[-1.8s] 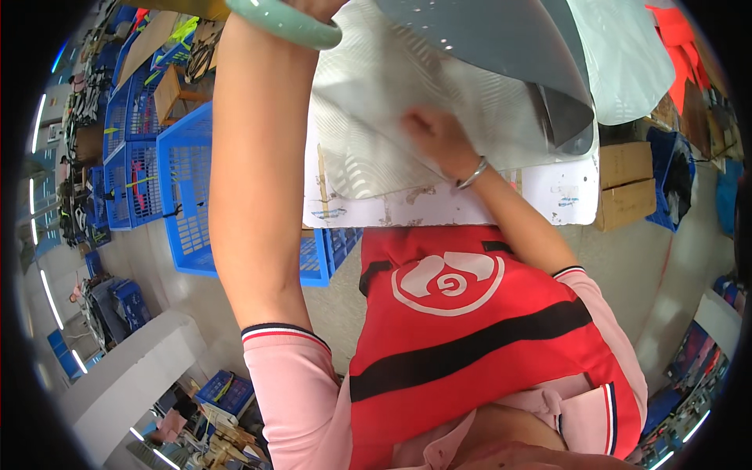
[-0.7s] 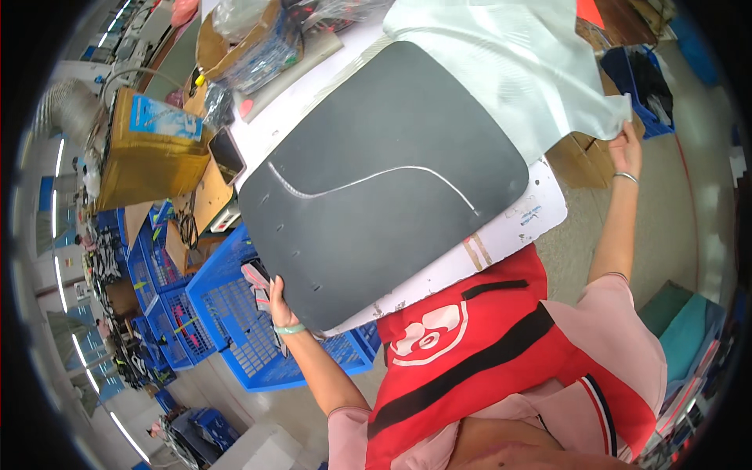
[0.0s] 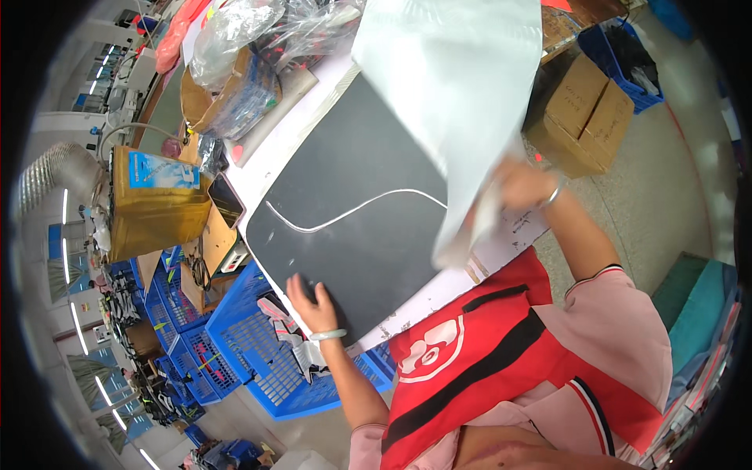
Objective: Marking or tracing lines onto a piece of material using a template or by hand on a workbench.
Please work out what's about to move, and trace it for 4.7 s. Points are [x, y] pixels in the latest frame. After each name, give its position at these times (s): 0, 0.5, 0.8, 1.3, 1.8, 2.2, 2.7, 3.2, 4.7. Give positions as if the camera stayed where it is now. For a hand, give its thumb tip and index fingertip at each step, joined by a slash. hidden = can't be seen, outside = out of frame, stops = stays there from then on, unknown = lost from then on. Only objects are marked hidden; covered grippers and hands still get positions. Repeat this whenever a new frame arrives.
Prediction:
pale patterned fabric panel: [458, 106] [439, 184] [455, 179] [456, 169] [460, 168] [463, 171] [456, 171] [454, 175] [452, 183]
left hand: [320, 287]/[296, 275] [384, 254]/[375, 237] [404, 243]/[372, 212] [360, 219]/[354, 202] [388, 173]/[356, 155] [396, 171]/[391, 134] [378, 176]/[381, 172] [415, 169]/[411, 129] [341, 288]/[327, 276]
right hand: [474, 203]/[466, 186] [455, 221]/[446, 192] [378, 197]/[376, 155] [390, 178]/[381, 169] [433, 143]/[434, 126] [437, 167]/[434, 164] [533, 169]/[532, 163] [538, 176]/[538, 169] [497, 276]/[479, 245]

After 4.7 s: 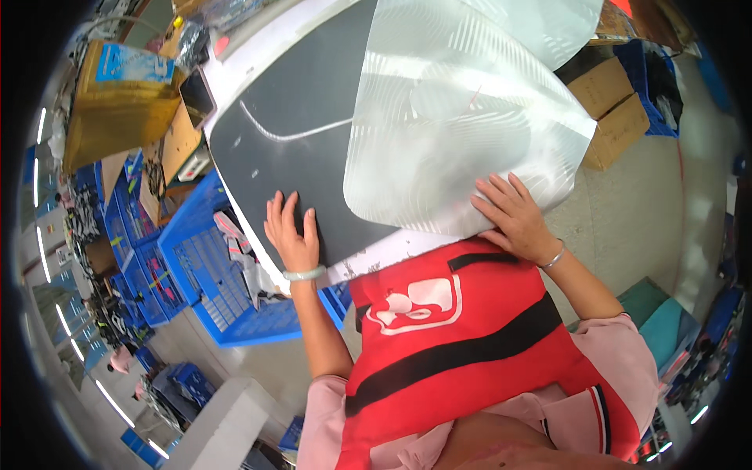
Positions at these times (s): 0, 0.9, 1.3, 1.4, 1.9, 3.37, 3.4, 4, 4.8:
dark grey template with curved slot: [311, 141] [311, 141] [311, 141] [311, 141] [311, 141] [311, 141] [311, 141] [366, 124] [359, 110]
pale patterned fabric panel: [458, 123] [458, 126] [467, 105] [465, 99] [477, 107] [522, 10] stops
left hand: [310, 213]/[295, 196] [372, 186]/[353, 161] [354, 187]/[340, 167] [373, 191]/[349, 168] [367, 181]/[363, 176] [292, 206]/[280, 196] [278, 215]/[263, 204] [271, 230]/[256, 222] [273, 200]/[256, 188]
right hand: [487, 236]/[477, 197] [488, 227]/[489, 222] [470, 203]/[464, 175] [479, 236]/[476, 206] [491, 229]/[494, 219] [600, 148]/[593, 147] [603, 125]/[594, 120] [513, 95]/[510, 82] [500, 15]/[492, 6]

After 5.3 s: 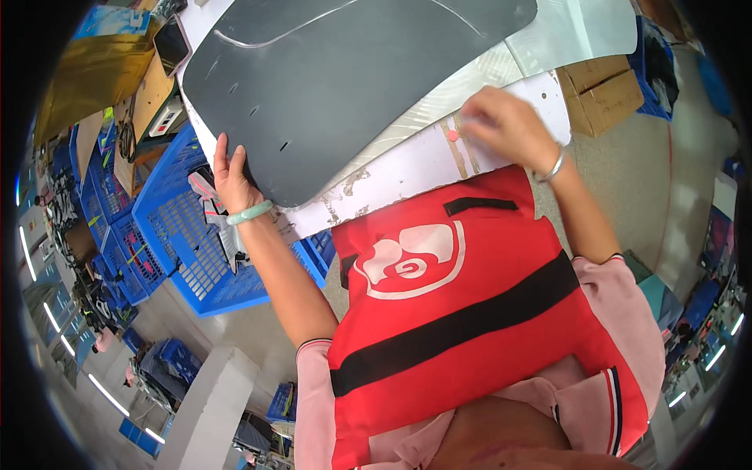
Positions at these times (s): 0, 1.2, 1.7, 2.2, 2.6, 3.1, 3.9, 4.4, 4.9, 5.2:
dark grey template with curved slot: [335, 65] [342, 68] [205, 127] stops
pale patterned fabric panel: [576, 29] outside [380, 32] [340, 54] [338, 55] [342, 53] [341, 56] [350, 58] stops
left hand: [241, 148]/[226, 134] [226, 175]/[208, 160] [248, 134]/[245, 109] [256, 145]/[250, 156] [257, 139]/[254, 150] [255, 142]/[253, 148] [258, 143]/[256, 151] [245, 157]/[253, 163] [249, 148]/[256, 157] [249, 148]/[256, 156]
right hand: [471, 125]/[474, 115] [633, 1]/outside [334, 185]/[333, 180] outside [331, 7]/[338, 6] outside outside [264, 140]/[266, 137] outside [300, 153]/[302, 147]

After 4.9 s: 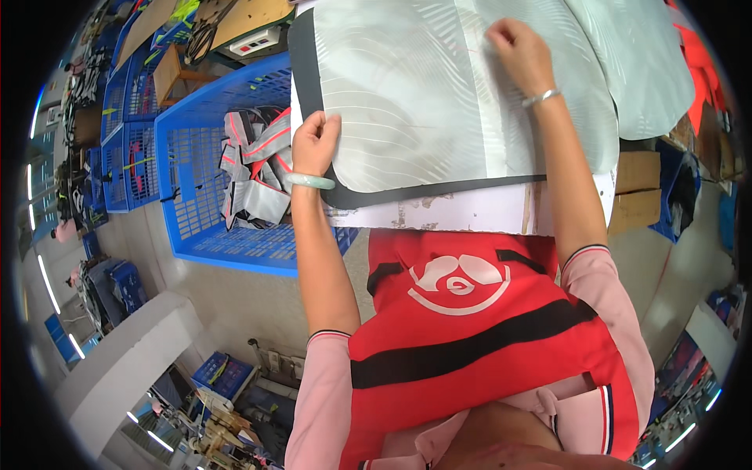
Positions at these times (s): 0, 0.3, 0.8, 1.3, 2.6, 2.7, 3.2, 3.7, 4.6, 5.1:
dark grey template with curved slot: [305, 70] [305, 70] [305, 70] [305, 70] [305, 70] [419, 103] [443, 91] [467, 88] [489, 97] [502, 89]
pale patterned fabric panel: [470, 88] [467, 87] [460, 79] [471, 81] [568, 59] [589, 44] [650, 59] stops
left hand: [337, 116]/[338, 128] [336, 117]/[337, 128] [338, 120]/[336, 134] [329, 118]/[337, 121] [321, 97]/[331, 91] [290, 127]/[284, 116] [297, 134]/[280, 121] [298, 131]/[285, 120] [338, 90]/[332, 82] [310, 104]/[319, 91]
right hand: [496, 35]/[499, 35] [393, 146]/[397, 143] [419, 115]/[424, 111] [573, 108]/[569, 109] [566, 48]/[553, 47] [648, 46]/[634, 34] [687, 146]/[682, 141] [593, 137]/[593, 141] [636, 106]/[632, 104] [643, 113]/[641, 112]

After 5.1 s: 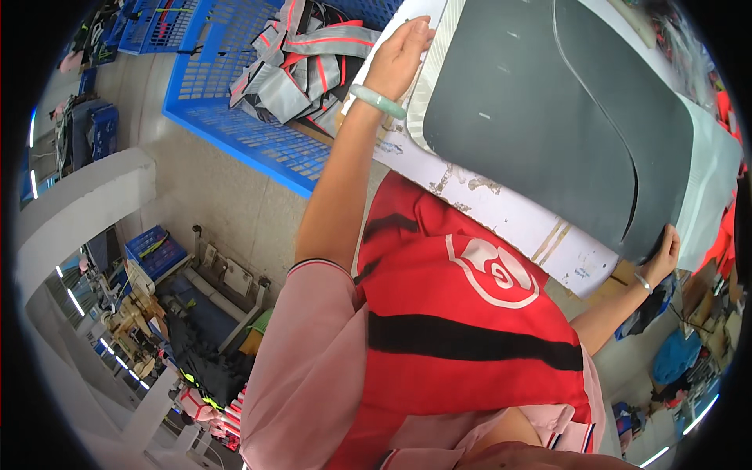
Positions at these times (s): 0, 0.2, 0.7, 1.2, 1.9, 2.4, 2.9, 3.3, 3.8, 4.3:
dark grey template with curved slot: [564, 123] [555, 118] [550, 115] [535, 129] [536, 114] [553, 101] [543, 106] stops
small pink marking chalk: hidden hidden hidden hidden hidden hidden [652, 210] [628, 156] hidden hidden
left hand: [422, 25]/[429, 20] [415, 23]/[424, 20] [425, 17]/[431, 21] [442, 38]/[431, 16] [424, 31]/[421, 18] [425, 36]/[432, 17] [442, 46]/[458, 24] [465, 57]/[475, 29] [474, 66]/[481, 37] unknown
right hand: [670, 227]/[668, 226] [664, 218]/[662, 216] [657, 219]/[655, 217] [652, 211]/[652, 208] [647, 207]/[643, 208] [663, 267]/[662, 264] [654, 222]/[654, 206] [637, 159]/[631, 149] outside/[560, 5] outside

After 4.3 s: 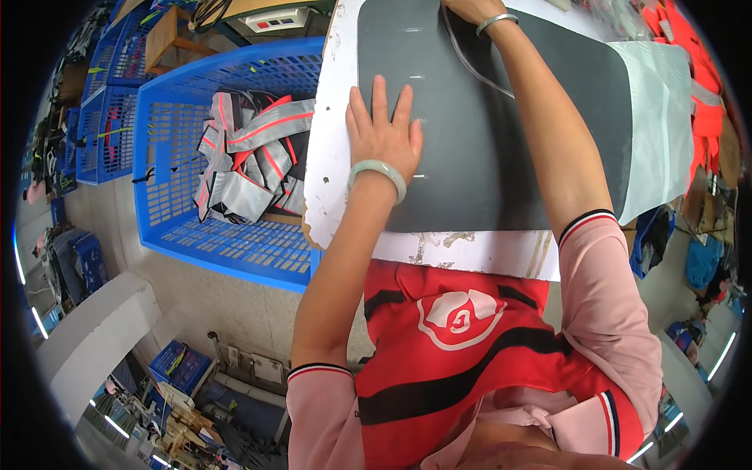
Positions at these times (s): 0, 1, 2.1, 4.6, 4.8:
dark grey template with curved slot: [488, 117] [488, 117] [488, 117] hidden [611, 99]
right hand: outside/[462, 2] [566, 128]/[570, 126] [576, 231]/[578, 234] [441, 154]/[439, 161] [498, 128]/[495, 132]

